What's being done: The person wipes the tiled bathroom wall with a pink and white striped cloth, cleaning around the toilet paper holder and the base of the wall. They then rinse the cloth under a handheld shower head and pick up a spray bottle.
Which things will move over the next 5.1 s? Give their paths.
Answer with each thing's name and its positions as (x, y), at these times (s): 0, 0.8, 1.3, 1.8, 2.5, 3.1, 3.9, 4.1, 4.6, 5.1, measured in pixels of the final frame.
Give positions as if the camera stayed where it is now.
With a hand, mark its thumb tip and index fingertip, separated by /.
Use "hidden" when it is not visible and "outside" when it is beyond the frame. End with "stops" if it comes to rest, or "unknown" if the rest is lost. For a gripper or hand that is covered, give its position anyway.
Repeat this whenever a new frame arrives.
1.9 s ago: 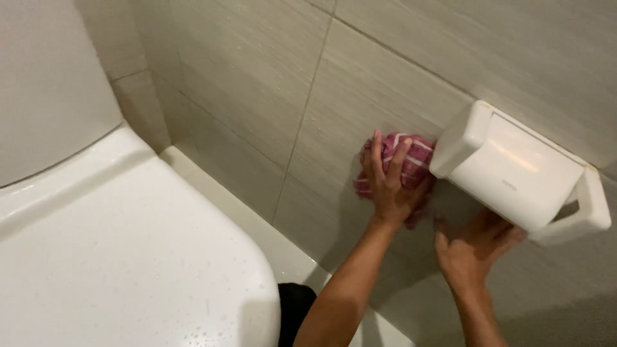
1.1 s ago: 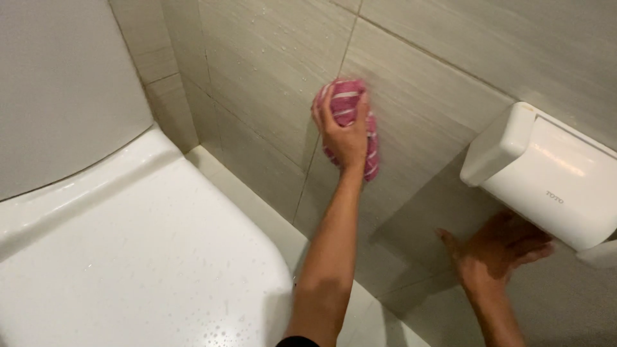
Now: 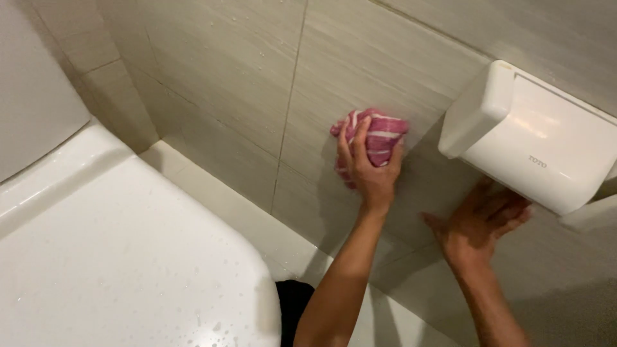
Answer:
pink and white striped cloth: (372, 143) (421, 201) (478, 207) (416, 184) (390, 202) (341, 180) (348, 201) (352, 199) (387, 232) (388, 243)
left hand: (395, 142)/(361, 123) (445, 220)/(442, 197) (505, 241)/(532, 224) (441, 191)/(431, 164) (401, 217)/(394, 191) (352, 166)/(319, 156) (350, 188)/(320, 184) (364, 188)/(330, 181) (388, 220)/(356, 233) (402, 255)/(392, 229)
right hand: (421, 217)/(503, 178) (446, 253)/(500, 229) (445, 244)/(464, 230) (435, 251)/(472, 225) (410, 250)/(463, 223) (389, 249)/(463, 237) (419, 262)/(458, 228) (423, 261)/(457, 227) (440, 273)/(456, 237) (451, 258)/(488, 233)

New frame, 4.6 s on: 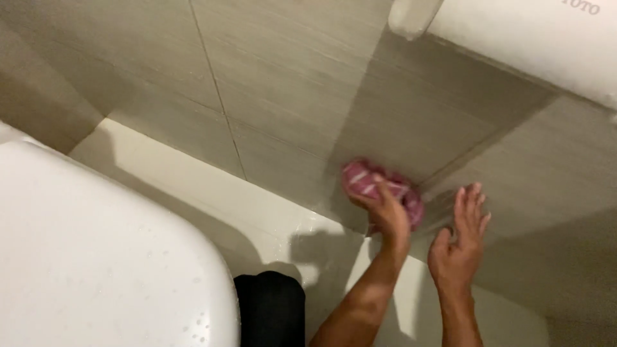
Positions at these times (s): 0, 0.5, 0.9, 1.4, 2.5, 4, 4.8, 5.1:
pink and white striped cloth: (381, 191) (383, 202) (441, 171) (458, 165) (375, 132) (252, 160) (296, 178) (331, 162)
left hand: (379, 177)/(347, 196) (400, 213)/(385, 187) (464, 185)/(468, 161) (493, 188)/(514, 163) (402, 144)/(365, 110) (234, 142)/(219, 156) (278, 167)/(269, 192) (362, 161)/(312, 157)
right hand: (442, 230)/(458, 188) (454, 213)/(497, 179) (496, 223)/(513, 185) (526, 199)/(542, 174) (395, 186)/(456, 154) (360, 216)/(397, 238) (370, 212)/(422, 179) (410, 219)/(478, 213)

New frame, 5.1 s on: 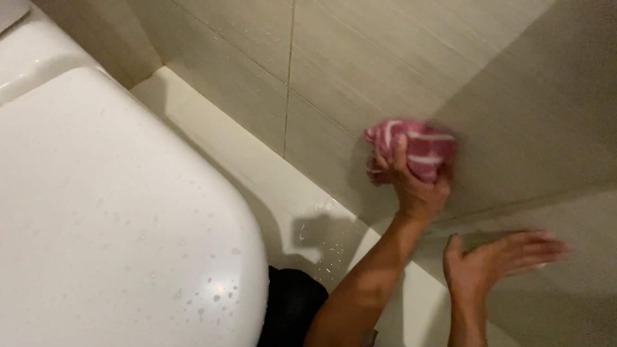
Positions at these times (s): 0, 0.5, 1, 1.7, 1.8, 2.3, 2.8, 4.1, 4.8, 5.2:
pink and white striped cloth: (412, 149) (425, 186) (427, 199) (377, 180) (378, 171) (356, 194) (343, 154) (450, 203) hidden hidden
left hand: (444, 157)/(394, 139) (454, 203)/(425, 180) (455, 214)/(424, 192) (372, 168)/(348, 174) (379, 160)/(346, 160) (342, 178)/(329, 187) (342, 142)/(312, 144) (420, 192)/(424, 179) unknown
right hand: (466, 226)/(551, 241) (468, 213)/(563, 211) (473, 215)/(566, 224) (462, 219)/(565, 230) (462, 226)/(573, 242) (460, 216)/(495, 240) (461, 226)/(500, 251) (520, 203)/(459, 188) unknown

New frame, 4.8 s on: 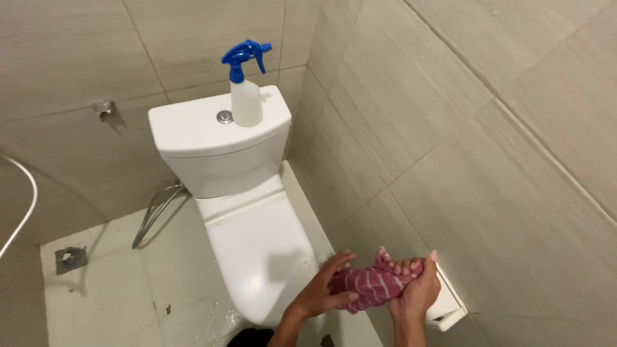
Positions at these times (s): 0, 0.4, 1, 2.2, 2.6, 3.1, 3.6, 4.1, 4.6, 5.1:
pink and white striped cloth: (374, 283) (351, 289) (229, 209) (155, 175) (139, 171) (117, 172) (129, 168) (138, 161) (131, 161) (138, 157)
left hand: (355, 299)/(354, 260) (349, 304)/(344, 268) (212, 189)/(219, 183) (151, 176)/(157, 160) (127, 182)/(133, 160) (103, 157)/(95, 130) (123, 173)/(122, 167) (95, 161)/(92, 121) (127, 155)/(127, 144) (123, 166)/(133, 158)
right hand: (436, 255)/(416, 268) (399, 243)/(378, 254) (219, 246)/(259, 190) (144, 188)/(164, 182) (140, 180)/(149, 158) (105, 185)/(116, 181) (107, 178)/(127, 172) (122, 157)/(124, 161) (118, 173)/(123, 171) (133, 165)/(146, 153)

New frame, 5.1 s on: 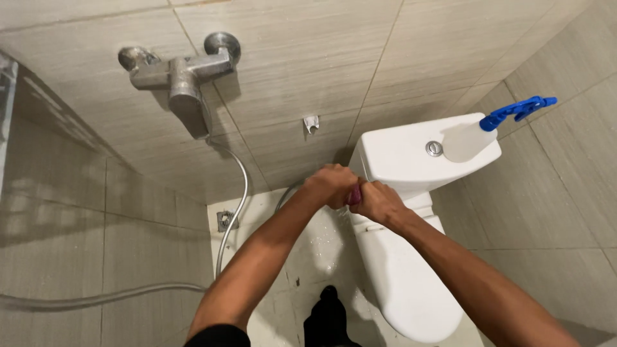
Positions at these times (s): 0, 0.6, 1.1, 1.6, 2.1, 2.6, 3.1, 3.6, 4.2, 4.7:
pink and white striped cloth: (355, 196) (355, 175) (386, 224) (388, 224) (393, 228) (380, 249) (349, 208) (349, 195) (390, 207) (370, 211)
left hand: (339, 201)/(346, 192) (354, 208)/(333, 181) (373, 227)/(382, 186) (370, 207)/(366, 202) (356, 224)/(357, 181) (368, 215)/(387, 207) (342, 199)/(338, 193) (339, 217)/(335, 199) (358, 223)/(350, 193) (364, 211)/(370, 199)
right hand: (354, 206)/(360, 191) (371, 186)/(372, 170) (378, 229)/(368, 196) (385, 229)/(383, 179) (390, 236)/(381, 212) (356, 257)/(358, 245) (338, 214)/(351, 217) (346, 209)/(366, 174) (424, 172)/(409, 179) (383, 214)/(394, 180)

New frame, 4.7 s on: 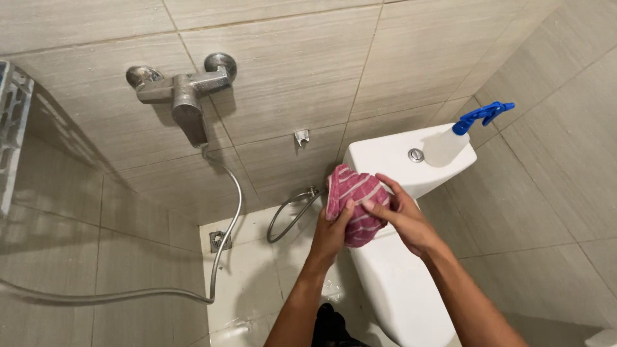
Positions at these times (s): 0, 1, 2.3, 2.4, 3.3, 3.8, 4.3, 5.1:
pink and white striped cloth: (357, 203) (372, 197) (383, 212) (378, 202) (447, 143) (387, 176) (383, 163) (450, 212)
spray bottle with blue trigger: (458, 134) (458, 134) (458, 134) (458, 134) (524, 159) (526, 170) (481, 138) (531, 198)
left hand: (351, 201)/(356, 193) (344, 182)/(342, 179) (395, 215)/(371, 182) (387, 201)/(367, 177) (475, 152)/(468, 134) (404, 202)/(407, 179) (404, 171)/(392, 150) (453, 193)/(446, 198)
right hand: (368, 203)/(376, 176) (404, 197)/(404, 185) (410, 185)/(383, 192) (406, 174)/(377, 185) (512, 167)/(526, 167) (511, 177)/(526, 176) (463, 145)/(480, 142) (497, 209)/(515, 208)

